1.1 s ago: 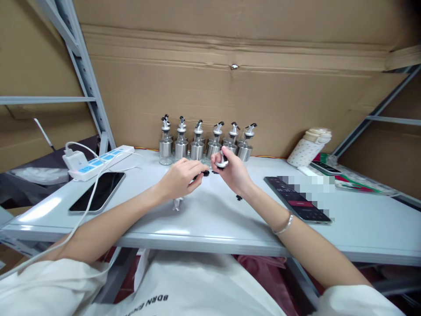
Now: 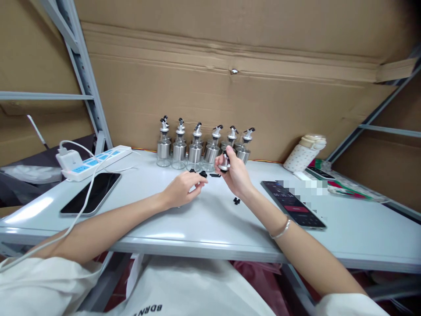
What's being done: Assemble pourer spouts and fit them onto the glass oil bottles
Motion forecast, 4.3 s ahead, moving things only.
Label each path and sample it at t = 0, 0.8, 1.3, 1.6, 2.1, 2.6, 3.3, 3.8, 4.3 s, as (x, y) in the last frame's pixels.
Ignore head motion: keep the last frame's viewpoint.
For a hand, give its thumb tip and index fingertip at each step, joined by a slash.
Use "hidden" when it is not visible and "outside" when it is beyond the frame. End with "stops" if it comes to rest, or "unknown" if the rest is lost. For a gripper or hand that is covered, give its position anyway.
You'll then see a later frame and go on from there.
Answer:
assembled silver and black pourer spout: (225, 162) (255, 145) (263, 139) (321, 115) (232, 162) (235, 149) (222, 157) (219, 163) (214, 155)
glass oil bottle with steel sleeve: hidden hidden (253, 150) (278, 123) (210, 186) (213, 191) (213, 193) (213, 196) (208, 186)
left hand: (200, 185)/(207, 185) (223, 241)/(230, 219) (222, 237)/(229, 213) (221, 217)/(211, 182) (223, 215)/(214, 191) (217, 217)/(213, 191) (219, 220)/(215, 193) (220, 221)/(217, 187) (220, 207)/(211, 180)
right hand: (227, 144)/(223, 165) (248, 143)/(246, 141) (257, 139)/(261, 138) (304, 103)/(313, 103) (218, 160)/(228, 166) (234, 140)/(231, 138) (222, 144)/(219, 154) (220, 158)/(216, 162) (199, 195)/(207, 160)

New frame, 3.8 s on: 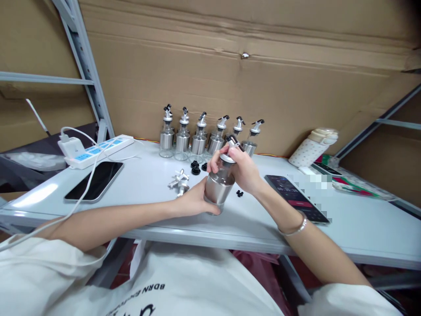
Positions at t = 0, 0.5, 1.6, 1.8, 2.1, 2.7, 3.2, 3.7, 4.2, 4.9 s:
assembled silver and black pourer spout: (229, 152) (226, 142) (259, 129) stops
glass oil bottle with steel sleeve: (218, 187) (217, 175) (250, 151) stops
silver spout body: hidden hidden hidden hidden hidden hidden (179, 166) (188, 167) (195, 173) (199, 174)
small black spout cap: (238, 192) (238, 192) (238, 192) (238, 192) (238, 192) (238, 192) (238, 191) (234, 189) (225, 184) (215, 169)
left hand: (222, 212)/(221, 179) (223, 199)/(215, 172) (220, 193)/(219, 180) (220, 197)/(221, 184) (219, 198)/(223, 187) (174, 169)/(188, 171) (179, 168)/(180, 167) (188, 168)/(188, 166) (189, 176)/(192, 173) (194, 177)/(196, 175)
right hand: (227, 148)/(222, 153) (203, 186)/(212, 151) (240, 151)/(258, 138) (242, 153)/(258, 139) (251, 151)/(254, 148) (226, 158)/(223, 160) (239, 190)/(238, 190) (235, 188)/(233, 187) (226, 182)/(227, 185) (213, 169)/(215, 169)

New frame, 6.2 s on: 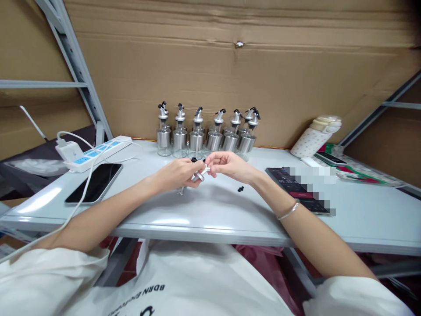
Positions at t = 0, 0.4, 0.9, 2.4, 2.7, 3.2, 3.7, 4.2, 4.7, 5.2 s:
silver spout body: (201, 175) (205, 159) (208, 155) (207, 157) (207, 157) (206, 158) (207, 157) (210, 157) (212, 156) (213, 151)
black ribbed rubber stopper: (195, 167) (195, 167) (195, 167) (197, 167) (196, 167) (194, 168) (192, 163) (198, 160) (200, 163) (203, 159)
left hand: (197, 177)/(197, 176) (201, 164)/(197, 157) unknown
right hand: (208, 171)/(205, 166) (215, 151)/(212, 157) (217, 146)/(218, 155) (214, 146)/(217, 156) (212, 148)/(216, 157) (212, 148)/(216, 157) (213, 147)/(215, 156) (214, 141)/(212, 153) (217, 140)/(213, 152) (221, 136)/(215, 150)

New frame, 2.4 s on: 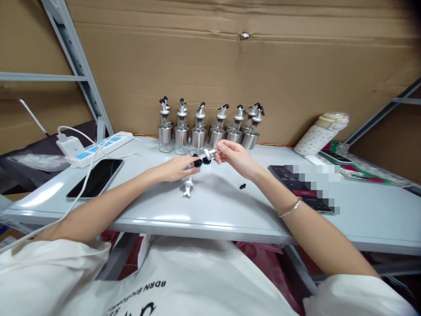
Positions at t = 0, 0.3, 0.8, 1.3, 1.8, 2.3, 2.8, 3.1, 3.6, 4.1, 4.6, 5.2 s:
silver spout body: (209, 154) (209, 154) (208, 155) (209, 153) (212, 153) (214, 152) (216, 147) (216, 147) (214, 142) (209, 147) stops
black ribbed rubber stopper: (198, 163) (198, 163) (196, 164) (194, 160) (199, 157) (202, 159) (205, 156) (205, 156) (201, 152) (200, 148) stops
left hand: (200, 169)/(202, 162) (195, 166)/(196, 164) (189, 167)/(193, 166) (192, 165)/(197, 159) (199, 158)/(204, 158) (200, 157)/(206, 159) (201, 156)/(201, 156) (204, 158)/(202, 152) (204, 148)/(198, 149) (203, 142)/(193, 148) stops
right hand: (216, 142)/(219, 153) (215, 144)/(218, 153) (214, 145)/(218, 154) (216, 143)/(217, 152) (217, 137)/(214, 149) (219, 136)/(215, 148) (224, 132)/(217, 147) (226, 130)/(217, 147) (223, 132)/(220, 142) (219, 140)/(219, 147) (219, 143)/(219, 148) (217, 146)/(218, 150)

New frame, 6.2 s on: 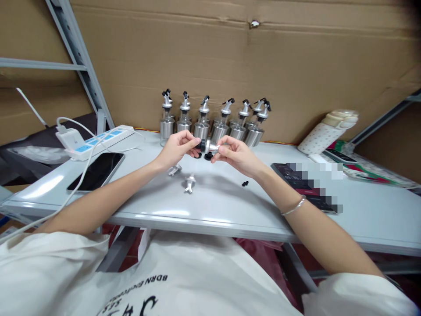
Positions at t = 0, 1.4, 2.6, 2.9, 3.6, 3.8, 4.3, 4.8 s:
silver spout body: (210, 147) (212, 152) (211, 148) (210, 149) (209, 150) (209, 152) (209, 154) (210, 157)
black ribbed rubber stopper: (203, 146) (205, 150) (207, 146) (207, 147) (208, 151) (209, 153) (208, 158) (209, 158)
left hand: (206, 138)/(195, 144) (210, 147)/(197, 147) (208, 144)/(207, 141) (208, 145)/(210, 142) (209, 155)/(211, 146) (207, 157)/(211, 148) (207, 165)/(206, 156) (209, 163)/(198, 157)
right hand: (218, 148)/(219, 148) (215, 156)/(219, 151) (213, 151)/(212, 150) (210, 152)/(209, 152) (207, 156)/(208, 148) (208, 158)/(208, 149) (213, 166)/(212, 156) (212, 165)/(213, 157)

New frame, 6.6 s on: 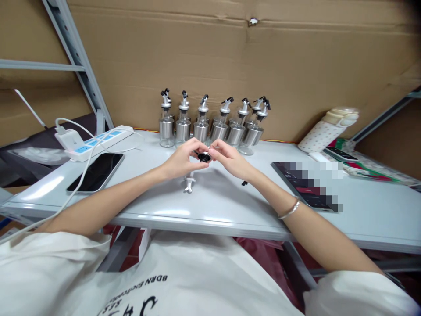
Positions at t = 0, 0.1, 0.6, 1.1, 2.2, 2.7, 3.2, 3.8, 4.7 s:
silver spout body: (205, 154) (203, 153) (205, 146) (202, 145) (200, 146) (201, 152) stops
black ribbed rubber stopper: (204, 158) (202, 157) (201, 154) (197, 151) (195, 151) (195, 153) stops
black plastic spout lever: hidden hidden hidden (222, 156) (221, 155) (209, 157) (211, 154) stops
left hand: (207, 164)/(208, 156) (205, 164)/(208, 156) (206, 161)/(208, 150) (202, 156)/(206, 149) (195, 156)/(205, 150) (208, 162)/(203, 154) (205, 158)/(203, 156) (207, 161)/(203, 157) (208, 159)/(204, 153)
right hand: (207, 151)/(211, 155) (205, 152)/(210, 155) (211, 147)/(211, 151) (230, 155)/(227, 156) (230, 157)/(227, 158) (212, 162)/(210, 161) (213, 154)/(211, 154) (210, 154)/(212, 149) (209, 158)/(208, 151)

